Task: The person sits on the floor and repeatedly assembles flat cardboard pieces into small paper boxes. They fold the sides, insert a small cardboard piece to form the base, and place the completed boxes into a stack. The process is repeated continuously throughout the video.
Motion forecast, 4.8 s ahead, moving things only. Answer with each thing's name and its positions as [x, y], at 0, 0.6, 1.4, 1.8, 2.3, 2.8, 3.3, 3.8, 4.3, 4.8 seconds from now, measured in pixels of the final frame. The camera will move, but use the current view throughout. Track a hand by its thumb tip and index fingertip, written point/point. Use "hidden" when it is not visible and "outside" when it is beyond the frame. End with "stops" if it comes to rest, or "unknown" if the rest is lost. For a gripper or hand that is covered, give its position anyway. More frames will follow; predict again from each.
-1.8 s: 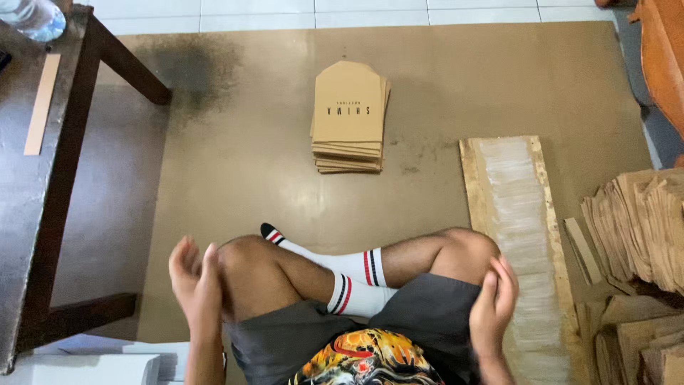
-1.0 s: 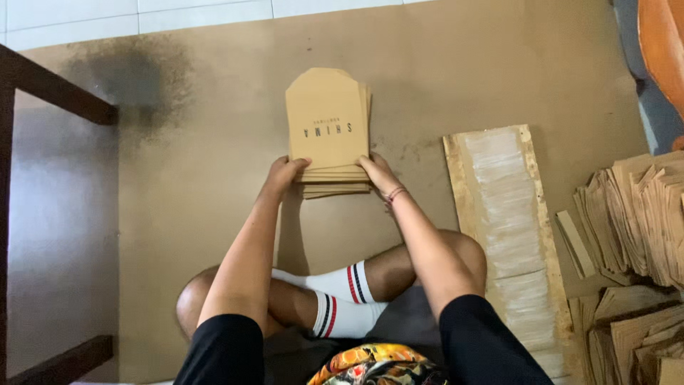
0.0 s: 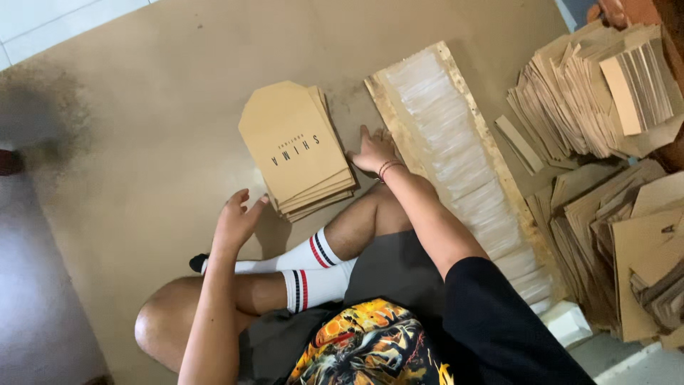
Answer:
brown SHIMA paper bag: [292, 142] [292, 142] [292, 142] [292, 142] [292, 142] [292, 142] [287, 133] [280, 134] [295, 139] [293, 139]
glue-covered wooden board: [460, 176] [460, 176] [444, 160] [441, 167] [450, 157] stops
glued cardboard strip: hidden hidden hidden hidden [399, 75] [394, 64] [336, 65] [340, 178] hidden hidden
left hand: [267, 198]/[247, 193] [271, 198]/[251, 188] [265, 204]/[250, 198] [266, 195]/[247, 191] [293, 190]/[268, 167] [292, 195]/[288, 176] [282, 186]/[282, 182] [272, 187]/[279, 173] [279, 203]/[280, 198] [297, 205]/[297, 203]
right hand: [348, 151]/[366, 127] [456, 195]/[456, 188] [491, 159]/[509, 153] [482, 160]/[493, 160] [387, 112]/[385, 104] [364, 86]/[363, 87] [362, 80]/[352, 63] [365, 186]/[354, 165] [337, 186]/[342, 188] [325, 192]/[324, 191]

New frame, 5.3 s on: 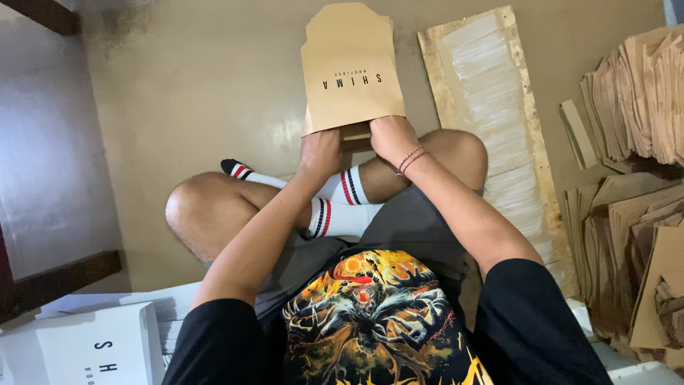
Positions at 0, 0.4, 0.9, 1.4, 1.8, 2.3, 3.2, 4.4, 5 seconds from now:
brown SHIMA paper bag: [351, 73] [354, 69] [348, 73] [359, 63] [355, 68] [355, 68] [359, 60] [357, 73] [355, 72]
glued cardboard strip: hidden hidden hidden hidden [477, 17] [477, 9] [387, 117] hidden hidden
left hand: [337, 146]/[337, 131] [335, 127]/[335, 113] [320, 109]/[324, 97] [363, 133]/[352, 101] [352, 141]/[347, 111] [341, 141]/[344, 115] [359, 106]/[364, 101] [343, 128]/[349, 109] [341, 145]/[338, 126]
right hand: [374, 127]/[379, 132] [360, 137]/[351, 127] [386, 106]/[381, 105] [368, 118]/[365, 123] [452, 41]/[438, 36] [439, 54]/[440, 52] [393, 130]/[393, 115] [378, 126]/[380, 129] [359, 140]/[374, 127]

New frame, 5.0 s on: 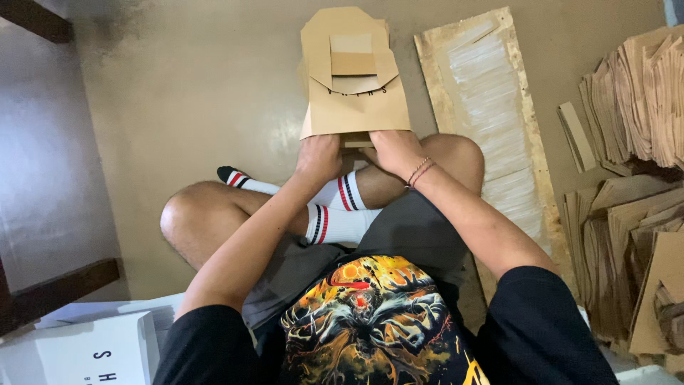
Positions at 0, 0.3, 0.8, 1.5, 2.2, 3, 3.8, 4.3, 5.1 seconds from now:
brown SHIMA paper bag: [354, 80] [365, 74] [341, 88] [168, 74] stops
glued cardboard strip: hidden hidden hidden hidden [476, 33] [442, 0] hidden hidden hidden
left hand: [340, 153]/[336, 135] [340, 120]/[341, 123] [305, 114]/[278, 93] [164, 123]/[163, 135] [337, 130]/[335, 111] [333, 141]/[336, 121] [353, 129]/[359, 124] [352, 158]/[356, 155] [340, 146]/[334, 143]
right hand: [358, 151]/[373, 137] [373, 116]/[374, 111] [374, 129]/[372, 126] [431, 92]/[431, 85] [441, 56]/[438, 57] [458, 27]/[452, 13] [371, 135]/[380, 129] [376, 136]/[375, 140] [352, 152]/[367, 131]

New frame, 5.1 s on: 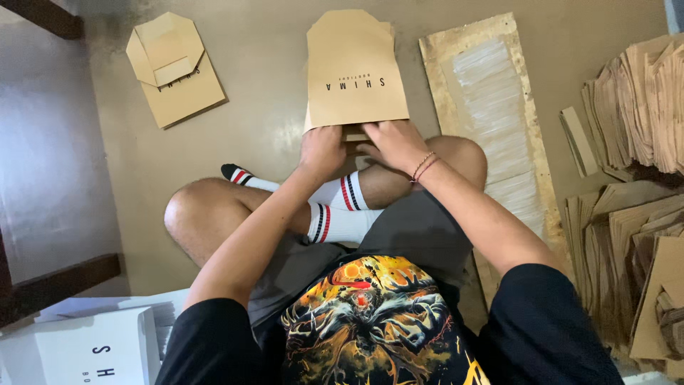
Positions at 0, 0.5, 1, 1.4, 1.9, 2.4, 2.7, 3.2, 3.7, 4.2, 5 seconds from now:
brown SHIMA paper bag: [355, 73] [359, 75] [369, 51] [360, 79] [360, 79] [351, 73] [353, 61] [359, 75] [354, 76] [352, 78] [340, 82]
glued cardboard strip: hidden hidden hidden [484, 46] [483, 40] [403, 61] [405, 108] hidden hidden hidden hidden
left hand: [344, 144]/[338, 141] [312, 101]/[316, 108] [341, 122]/[332, 89] [338, 143]/[343, 126] [342, 147]/[347, 128] [335, 118]/[340, 115] [334, 99]/[343, 87] [334, 135]/[338, 131] [337, 140]/[341, 144] [340, 148]/[336, 143] [328, 128]/[308, 88]
right hand: [356, 149]/[372, 129] [402, 99]/[404, 101] [398, 105]/[389, 102] [449, 66]/[440, 63] [446, 71]/[448, 75] [457, 84]/[462, 56] [431, 129]/[433, 97] [384, 137]/[388, 140] [375, 137]/[377, 140] [349, 154]/[373, 134] [380, 119]/[376, 105]

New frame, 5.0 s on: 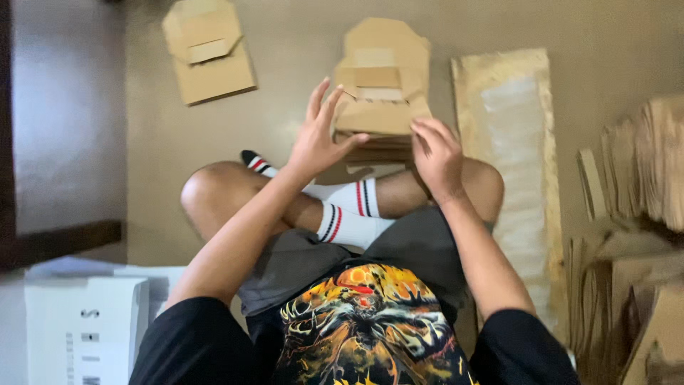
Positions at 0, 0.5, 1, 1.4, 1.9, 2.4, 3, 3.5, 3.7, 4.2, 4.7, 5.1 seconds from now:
brown SHIMA paper bag: [381, 91] [240, 30] [203, 57] stops
brown SHIMA paper bag: hidden [383, 84] [383, 84] [383, 84] [383, 88] [390, 74] [391, 85] [382, 86] [382, 88] [383, 87] [390, 97] [412, 71]
glued cardboard strip: hidden hidden hidden [518, 85] [519, 65] [442, 129] hidden hidden hidden hidden hidden hidden
left hand: [363, 134]/[351, 92] [205, 81]/[187, 49] [284, 104]/[270, 81] [368, 152]/[365, 136] [359, 151]/[363, 140] [369, 120]/[372, 116] [366, 138]/[368, 133] [358, 148]/[358, 150] [362, 156]/[356, 152] [359, 149]/[354, 140] [353, 124]/[363, 107] [377, 150]/[378, 105]
right hand: [416, 133]/[414, 119] [397, 137]/[392, 135] [473, 99]/[484, 106] [475, 97]/[474, 94] [491, 85]/[483, 91] [471, 147]/[464, 124] [402, 149]/[406, 152] [397, 150]/[399, 151] [393, 146]/[397, 149] [383, 149]/[381, 142] [425, 123]/[426, 120] [432, 113]/[431, 139]

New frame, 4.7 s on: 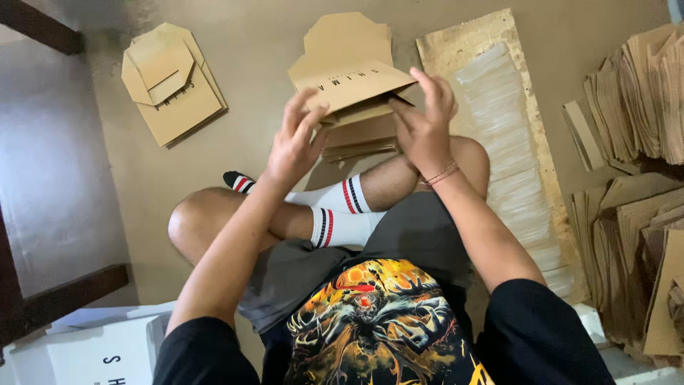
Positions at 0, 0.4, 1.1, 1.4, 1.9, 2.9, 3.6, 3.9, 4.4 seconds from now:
brown SHIMA paper bag: [355, 88] [371, 57] [365, 78] [365, 78] [352, 79] [356, 80] [351, 76] [355, 72] [341, 87]
glued cardboard strip: hidden hidden [488, 54] [476, 38] [396, 102] hidden hidden hidden hidden
left hand: [322, 122]/[325, 105] [353, 143]/[343, 99] [357, 150]/[351, 121] [353, 147]/[349, 130] [341, 134]/[343, 130] [357, 156]/[364, 149] [342, 149]/[339, 144] [335, 123]/[337, 129] [328, 122]/[294, 80]
right hand: [393, 106]/[394, 104] [399, 95]/[403, 122] [456, 79]/[449, 80] [448, 92]/[447, 90] [446, 106]/[432, 89] [379, 138]/[383, 142] [357, 144]/[373, 132] [370, 123]/[373, 123] [375, 123]/[378, 113]

